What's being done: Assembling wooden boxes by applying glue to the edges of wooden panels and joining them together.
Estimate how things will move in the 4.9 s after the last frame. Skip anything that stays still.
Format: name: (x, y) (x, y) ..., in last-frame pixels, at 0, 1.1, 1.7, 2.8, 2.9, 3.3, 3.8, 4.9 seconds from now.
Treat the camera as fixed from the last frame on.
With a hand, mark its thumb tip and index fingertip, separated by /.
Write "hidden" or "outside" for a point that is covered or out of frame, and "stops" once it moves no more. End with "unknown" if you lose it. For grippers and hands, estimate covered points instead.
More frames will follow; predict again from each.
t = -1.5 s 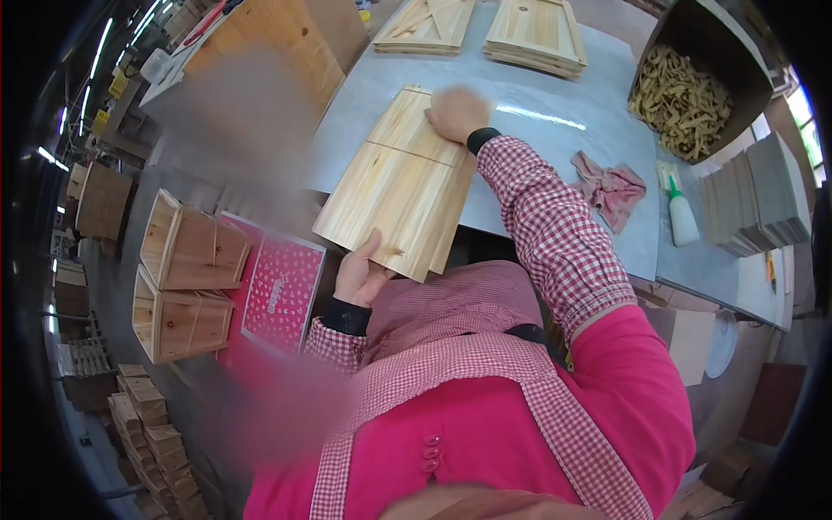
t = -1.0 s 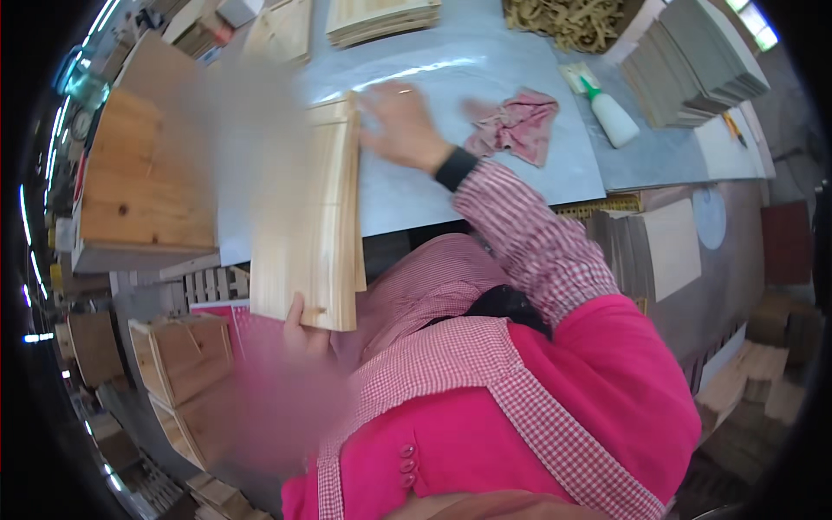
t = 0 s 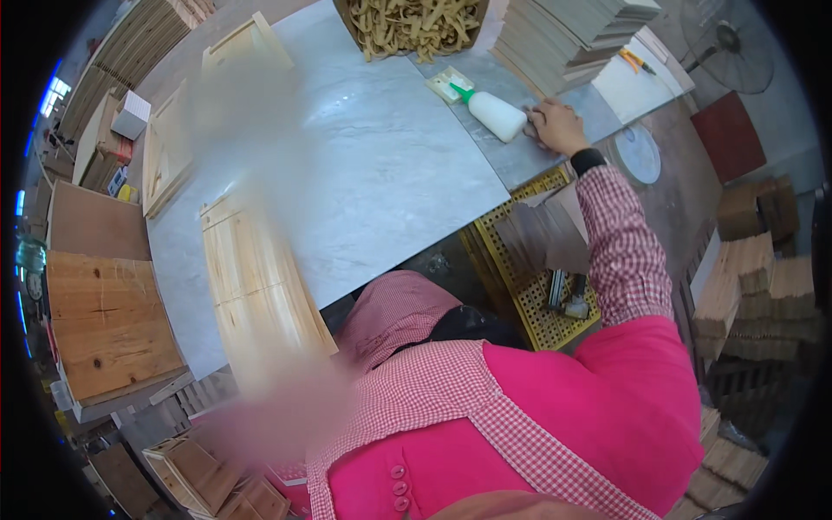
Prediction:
white glue bottle with green nozzle: (494, 113) (266, 144) (235, 159) (226, 190) (231, 187) (276, 178) (238, 267) (302, 142)
grooved wooden panel: (260, 299) (261, 314) hidden (257, 315) (256, 316) (255, 322) (261, 327) hidden
grooved wooden panel: hidden (274, 315) hidden (268, 306) (268, 307) (258, 317) (288, 339) (261, 298)
left hand: (278, 376)/(292, 363) (297, 371)/(293, 351) unknown
right hand: (533, 115)/(541, 111) (264, 140)/(284, 122) (226, 158)/(245, 132) (218, 191)/(231, 161) (225, 187)/(237, 156) (269, 174)/(288, 148) (232, 270)/(239, 240) (302, 127)/(320, 129)

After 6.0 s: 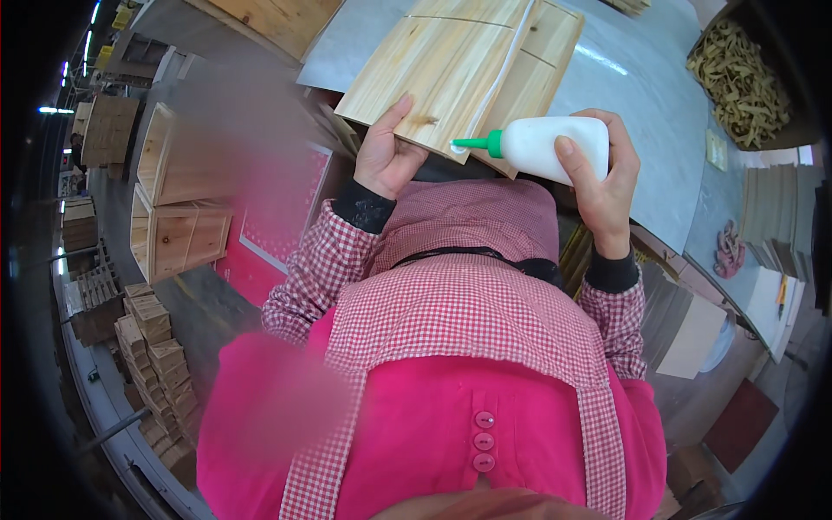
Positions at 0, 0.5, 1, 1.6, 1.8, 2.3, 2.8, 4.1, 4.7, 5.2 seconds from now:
white glue bottle with green nozzle: (549, 147) (611, 62) (657, 83) (660, 115) (639, 105) (534, 38) (567, 55) (629, 50) (593, 159) (613, 92)
grooved wooden panel: (438, 65) (450, 71) (429, 36) outside outside outside stops
grooved wooden panel: (533, 84) (533, 84) (533, 84) (533, 84) (533, 84) (533, 84) (478, 63) (497, 53) (483, 59) (482, 60)
left hand: (406, 97)/(418, 87) (396, 126)/(410, 113) (376, 86)/(391, 77) outside outside (385, 140)/(397, 149) (450, 127)/(467, 132) (431, 112)/(450, 109) (433, 96)/(454, 90) (431, 102)/(450, 95)
right hand: (559, 139)/(575, 122) (622, 57)/(637, 61) (682, 97)/(673, 95) (687, 130)/(675, 119) (672, 111)/(656, 104) (539, 30)/(558, 35) (570, 46)/(594, 49) (642, 43)/(644, 60) (613, 149)/(625, 144) (625, 88)/(638, 90)

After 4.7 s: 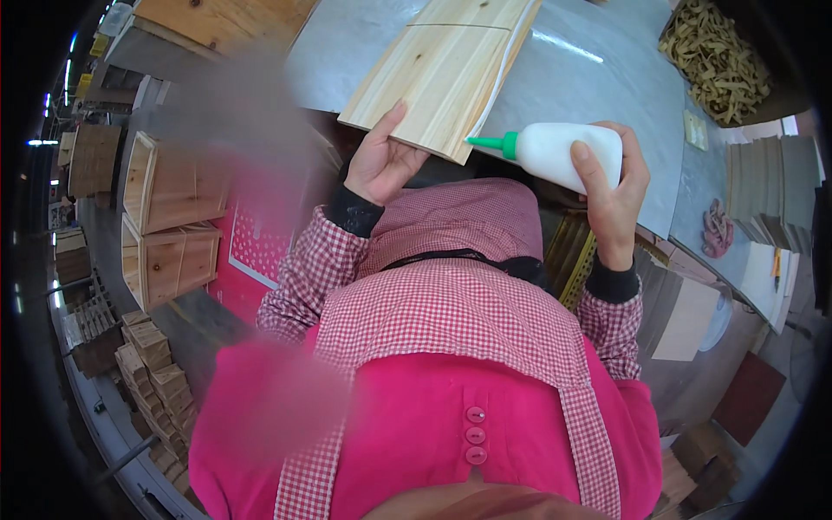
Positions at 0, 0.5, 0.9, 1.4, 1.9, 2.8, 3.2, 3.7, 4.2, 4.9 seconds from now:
white glue bottle with green nozzle: (562, 153) (579, 82) (627, 91) (650, 38) outside (677, 123) (651, 65) (584, 53) (608, 32) (646, 69)
grooved wooden panel: (442, 65) (442, 66) (371, 61) (335, 72) stops
grooved wooden panel: outside outside outside outside outside outside (527, 114) (500, 131) (515, 105) (518, 104)
grooved wooden panel with dark knot: hidden hidden hidden hidden hidden outside (596, 148) (587, 147) (595, 125) (604, 111)
left hand: (398, 106)/(420, 97) (397, 113)/(416, 103) (328, 123)/(342, 108) (280, 135)/(283, 154) outside (538, 45)/(529, 10) (460, 151)/(472, 141) (442, 191)/(448, 187) (469, 159)/(473, 156) (471, 159)/(472, 153)
right hand: (580, 142)/(594, 134) (591, 77)/(605, 78) (649, 96)/(639, 97) (675, 47)/(666, 47) outside (712, 156)/(694, 116) (680, 75)/(668, 68) (609, 44)/(608, 52) (615, 23)/(628, 31) (650, 62)/(666, 64)

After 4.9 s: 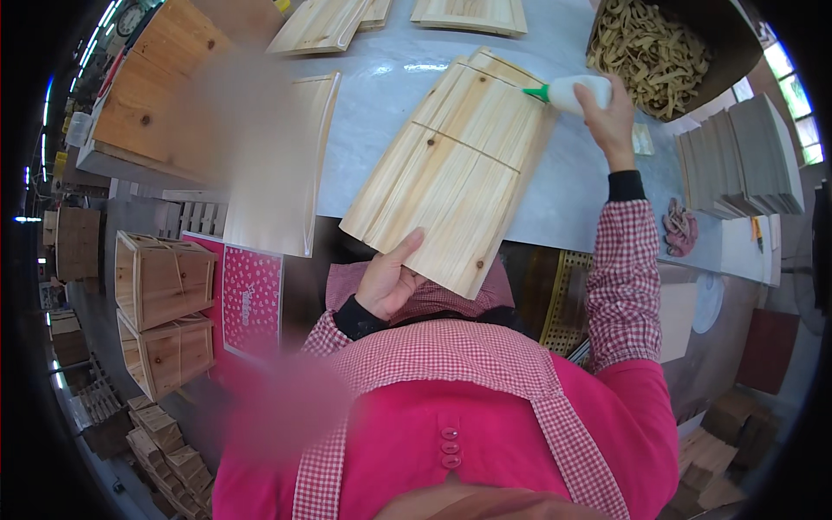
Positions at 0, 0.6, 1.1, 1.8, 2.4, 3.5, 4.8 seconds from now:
white glue bottle with green nozzle: (575, 94) (471, 119) (576, 181) (600, 115) (577, 217) (620, 104) (557, 76)
grooved wooden panel: (449, 175) (447, 177) (446, 178) (463, 171) (446, 161) (462, 150) (451, 17)
right hand: (576, 86)/(594, 81) (471, 110)/(495, 98) (585, 173)/(598, 166) (617, 107)/(616, 117) (597, 208)/(601, 195) (636, 101)/(637, 106) (559, 68)/(577, 67)

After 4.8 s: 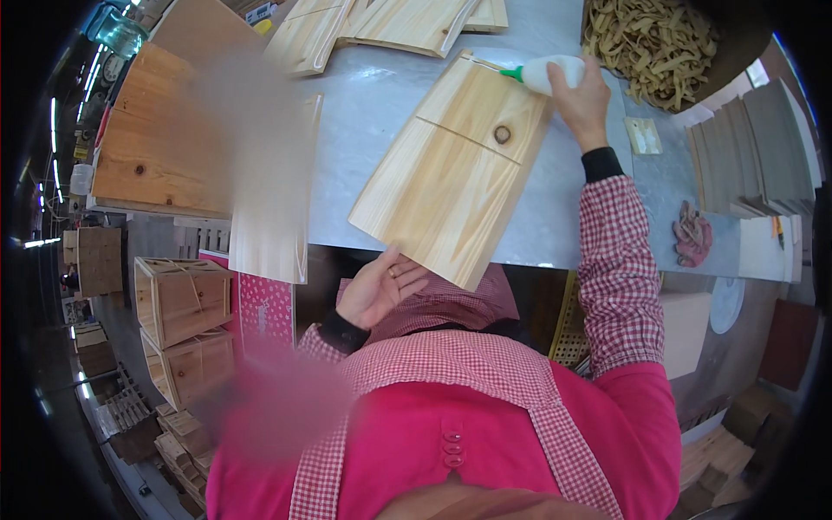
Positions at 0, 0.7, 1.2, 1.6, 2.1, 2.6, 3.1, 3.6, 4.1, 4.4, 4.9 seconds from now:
white glue bottle with green nozzle: (547, 74) (486, 141) (582, 187) (633, 159) (612, 114) (587, 267) (592, 243) (647, 168) (659, 180) (638, 148) (657, 174)
grooved wooden panel with dark knot: (455, 169) (459, 186) (458, 184) (460, 176) (461, 174) (456, 171) (457, 168) (451, 167) (437, 172) (447, 178) (380, 150)
left hand: (397, 247)/(416, 252) (439, 257)/(459, 258) (433, 243)/(461, 238) (421, 242)/(448, 229) (415, 241)/(443, 230) (411, 225)/(441, 210) (414, 227)/(443, 212) (406, 238)/(430, 221) (383, 249)/(409, 227) (396, 260)/(416, 234) (334, 254)/(368, 225)
right hand: (548, 65)/(570, 62) (490, 127)/(514, 116) (591, 174)/(612, 162) (657, 155)/(649, 152) (625, 100)/(628, 109) (607, 251)/(620, 232) (604, 226)/(619, 211) (652, 169)/(662, 168) (667, 182)/(675, 178) (651, 142)/(657, 134) (652, 179)/(670, 186)

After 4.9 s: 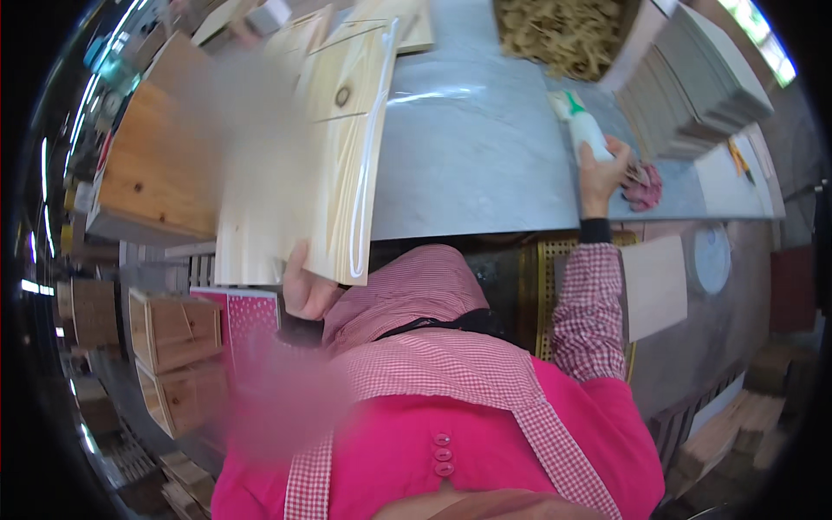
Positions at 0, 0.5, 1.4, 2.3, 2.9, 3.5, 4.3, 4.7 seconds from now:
grooved wooden panel: (294, 43) (294, 43) hidden (413, 177) (427, 182) stops
grooved wooden panel with dark knot: (331, 153) (205, 126) (175, 122) (277, 186) (330, 165) (324, 157) (325, 160) (324, 165)
small square plywood board: hidden hidden hidden hidden hidden hidden (666, 279) (431, 70)
left hand: (299, 243)/(328, 219) (188, 188)/(202, 161) (135, 181)/(148, 155) (295, 254)/(281, 231) (344, 246)/(338, 233) (328, 252)/(315, 231) (336, 244)/(325, 222) (342, 250)/(336, 231)
right hand: (587, 142)/(606, 145) (338, 104)/(337, 73) (251, 96)/(234, 87) (423, 268)/(396, 233) (425, 274)/(400, 237) (623, 182)/(638, 187) (683, 307)/(685, 295) (467, 59)/(470, 53)

